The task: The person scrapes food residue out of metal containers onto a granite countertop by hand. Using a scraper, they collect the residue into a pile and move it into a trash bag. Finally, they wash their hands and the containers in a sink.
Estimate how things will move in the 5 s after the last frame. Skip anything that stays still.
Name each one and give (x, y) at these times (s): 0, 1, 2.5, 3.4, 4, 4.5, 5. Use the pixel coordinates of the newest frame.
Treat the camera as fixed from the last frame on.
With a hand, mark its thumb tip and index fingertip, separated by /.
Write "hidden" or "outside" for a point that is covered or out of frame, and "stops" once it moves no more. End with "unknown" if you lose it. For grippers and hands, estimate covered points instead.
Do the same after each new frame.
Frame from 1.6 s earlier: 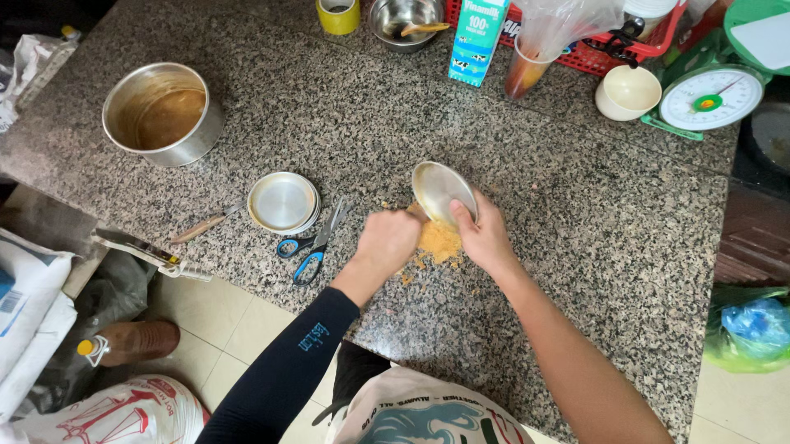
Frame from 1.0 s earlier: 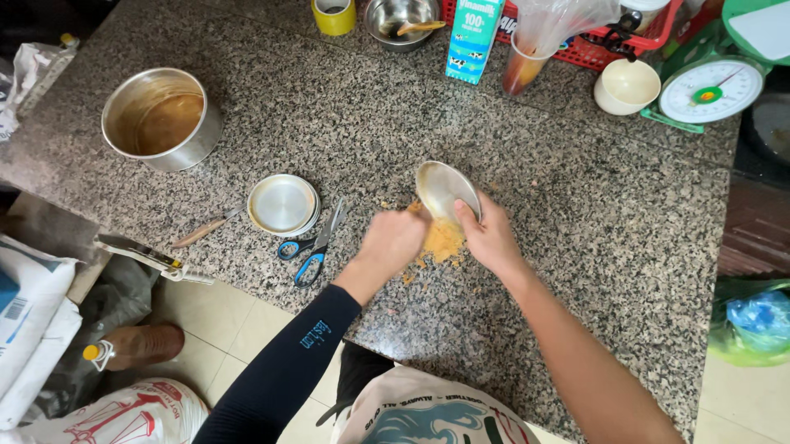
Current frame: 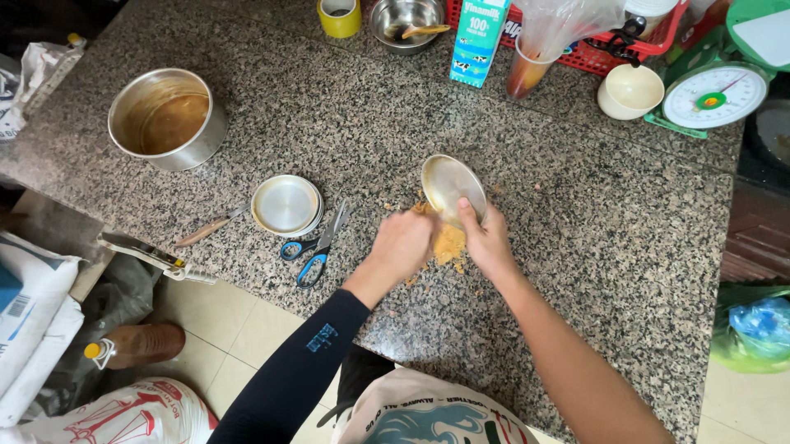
small round metal plate: (453, 190) (469, 181) (454, 184) (462, 183) (456, 189) (465, 189) (479, 188)
small white scraper: hidden (428, 200) hidden (429, 208) (428, 194) (427, 182) (434, 200)
left hand: (430, 234)/(431, 233) (424, 215)/(419, 215) (409, 205)/(408, 193) (435, 211)/(428, 231) (412, 208)/(412, 202) (411, 195)/(411, 194) (424, 209)/(427, 211)
right hand: (462, 201)/(453, 200) (478, 193)/(471, 181) (462, 195)/(462, 187) (470, 192)/(486, 165) (467, 191)/(465, 172) (488, 180)/(477, 177) (508, 182)/(495, 174)

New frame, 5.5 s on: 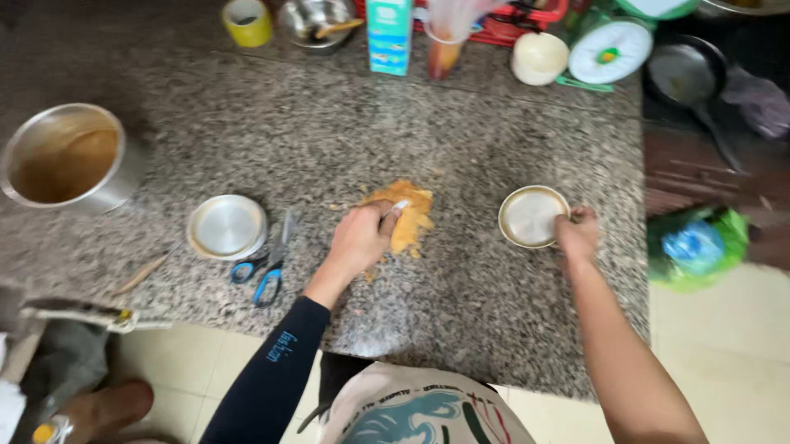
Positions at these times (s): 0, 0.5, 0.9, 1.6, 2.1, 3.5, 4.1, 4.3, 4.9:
small round metal plate: (226, 226) (226, 226) (226, 226) (242, 204) (382, 182) (393, 183) stops
small white scraper: (400, 205) (297, 198) (176, 214) (194, 201) hidden (376, 206) (393, 215) stops
left hand: (399, 213)/(399, 212) (305, 206)/(296, 211) (192, 220)/(180, 227) (200, 207)/(196, 218) (330, 226)/(330, 220) (368, 226)/(366, 219) (371, 231)/(371, 223) (368, 231)/(365, 229) (364, 222)/(361, 220)
right hand: (559, 218)/(569, 210) (455, 181)/(446, 186) (292, 198)/(307, 227) (269, 198)/(262, 195) (390, 180)/(388, 176) (402, 183)/(397, 176) stops

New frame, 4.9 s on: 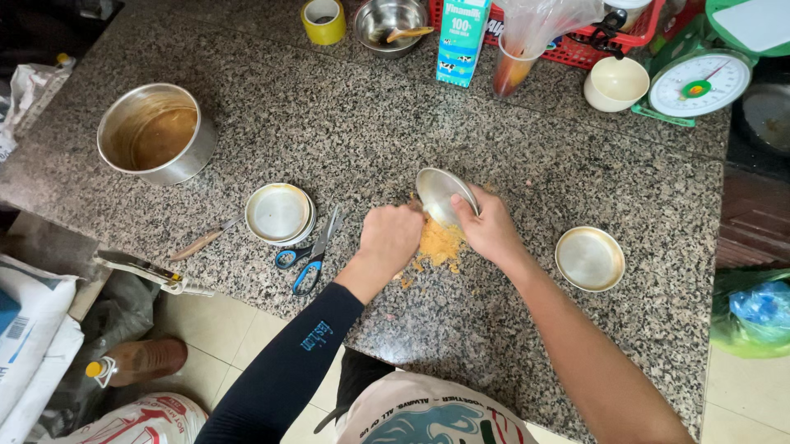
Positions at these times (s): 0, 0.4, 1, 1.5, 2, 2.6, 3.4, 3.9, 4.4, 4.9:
small round metal plate: (446, 197) (452, 189) (457, 186) (460, 182) (468, 179) (456, 186) (458, 177) (448, 181) stops
left hand: (413, 227)/(410, 224) (429, 229)/(414, 237) (410, 218)/(412, 214) (422, 224)/(432, 210) (430, 220)/(433, 213) (419, 216)/(416, 211) (434, 225)/(432, 223) (435, 227)/(434, 226) (428, 224)/(424, 225) (411, 218)/(410, 216)
right hand: (454, 196)/(451, 186) (462, 192)/(457, 186) (467, 187)/(460, 187) (470, 183)/(462, 182) (479, 180)/(473, 174) (465, 189)/(465, 179) (470, 184)/(466, 176) (459, 185)/(454, 182) (458, 189)/(454, 191) (464, 189)/(458, 180)

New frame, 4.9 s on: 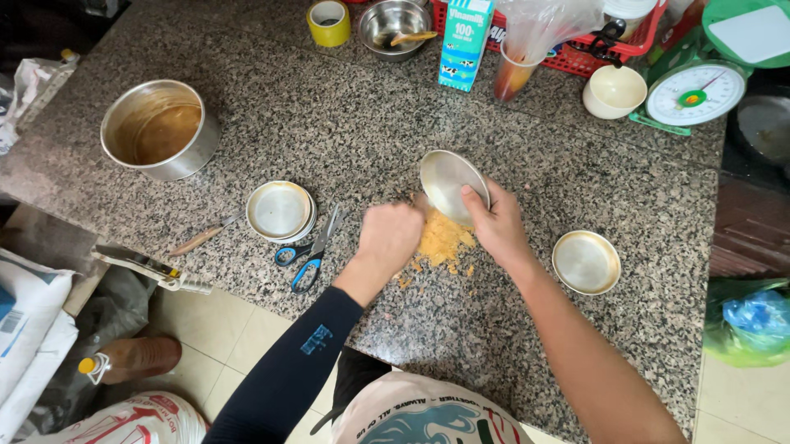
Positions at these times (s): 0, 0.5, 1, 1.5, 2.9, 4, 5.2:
small round metal plate: (454, 186) (461, 186) (454, 200) (456, 179) (457, 177) (461, 178) (507, 200)
small white scraper: (452, 218) (454, 219) (421, 177) (449, 208) (426, 183) hidden (448, 196)
left hand: (412, 218)/(412, 217) (437, 237)/(448, 235) (420, 185)/(411, 185) (433, 222)/(428, 225) (414, 201)/(412, 190) (429, 217)/(427, 219) (443, 204)/(438, 210)
right hand: (466, 191)/(460, 182) (474, 188)/(473, 171) (465, 193)/(456, 184) (468, 183)/(476, 156) (469, 184)/(469, 163) (474, 186)/(474, 161) (519, 231)/(519, 192)

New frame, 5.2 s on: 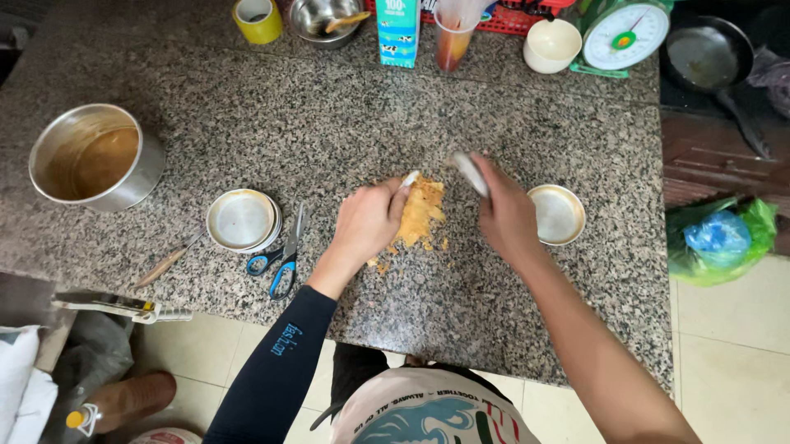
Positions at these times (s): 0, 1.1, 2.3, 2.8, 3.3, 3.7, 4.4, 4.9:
small round metal plate: (470, 174) (558, 219) stops
small round metal plate: (239, 218) (239, 218) (284, 194) (367, 166) (395, 164) (395, 172) (408, 173) (417, 168)
small white scraper: (410, 180) (484, 207) (221, 188) (299, 194) (385, 200) (379, 195) hidden hidden
left hand: (406, 189)/(403, 196) (473, 224)/(474, 217) (228, 192)/(230, 192) (327, 212)/(326, 208) (371, 222)/(376, 217) (371, 217)/(371, 216) (377, 220)/(376, 222) (385, 207)/(386, 213)
right hand: (486, 202)/(480, 163) (605, 222)/(623, 210) (302, 199)/(308, 185) (367, 169)/(366, 163) (399, 164)/(394, 161) (401, 171)/(395, 161) (411, 171)/(409, 153) (427, 170)/(417, 164)

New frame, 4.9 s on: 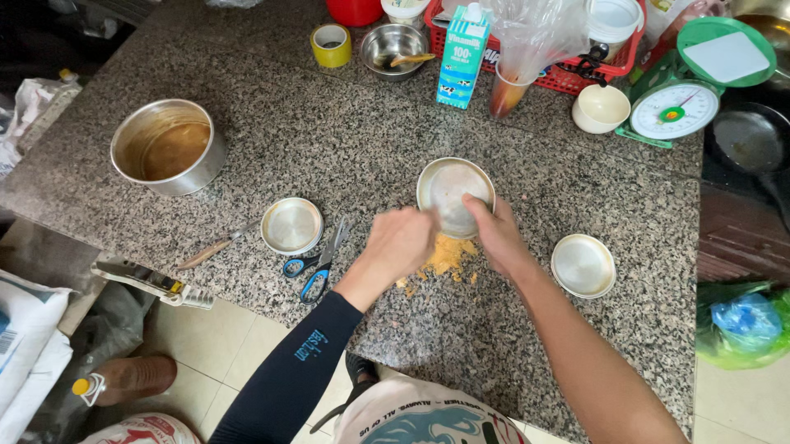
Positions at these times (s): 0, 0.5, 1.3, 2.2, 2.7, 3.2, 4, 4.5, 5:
small round metal plate: (456, 196) (462, 187) (454, 186) (472, 180) (459, 185) (458, 187) (465, 186) (458, 189) (476, 182)
small white scraper: hidden (414, 198) hidden hidden hidden hidden hidden hidden (439, 199)
left hand: (424, 227)/(423, 232) (421, 205)/(414, 214) (415, 226)/(415, 224) (425, 218)/(428, 212) (421, 229)/(421, 226) (419, 227)/(421, 221) (432, 226)/(431, 231) (420, 227)/(419, 221) (431, 214)/(431, 212)
right hand: (468, 198)/(458, 192) (472, 192)/(478, 174) (465, 191)/(473, 176) (482, 186)/(478, 176) (471, 194)/(462, 191) (471, 194)/(464, 185) (475, 189)/(477, 173) (470, 194)/(466, 188) (487, 189)/(482, 180)

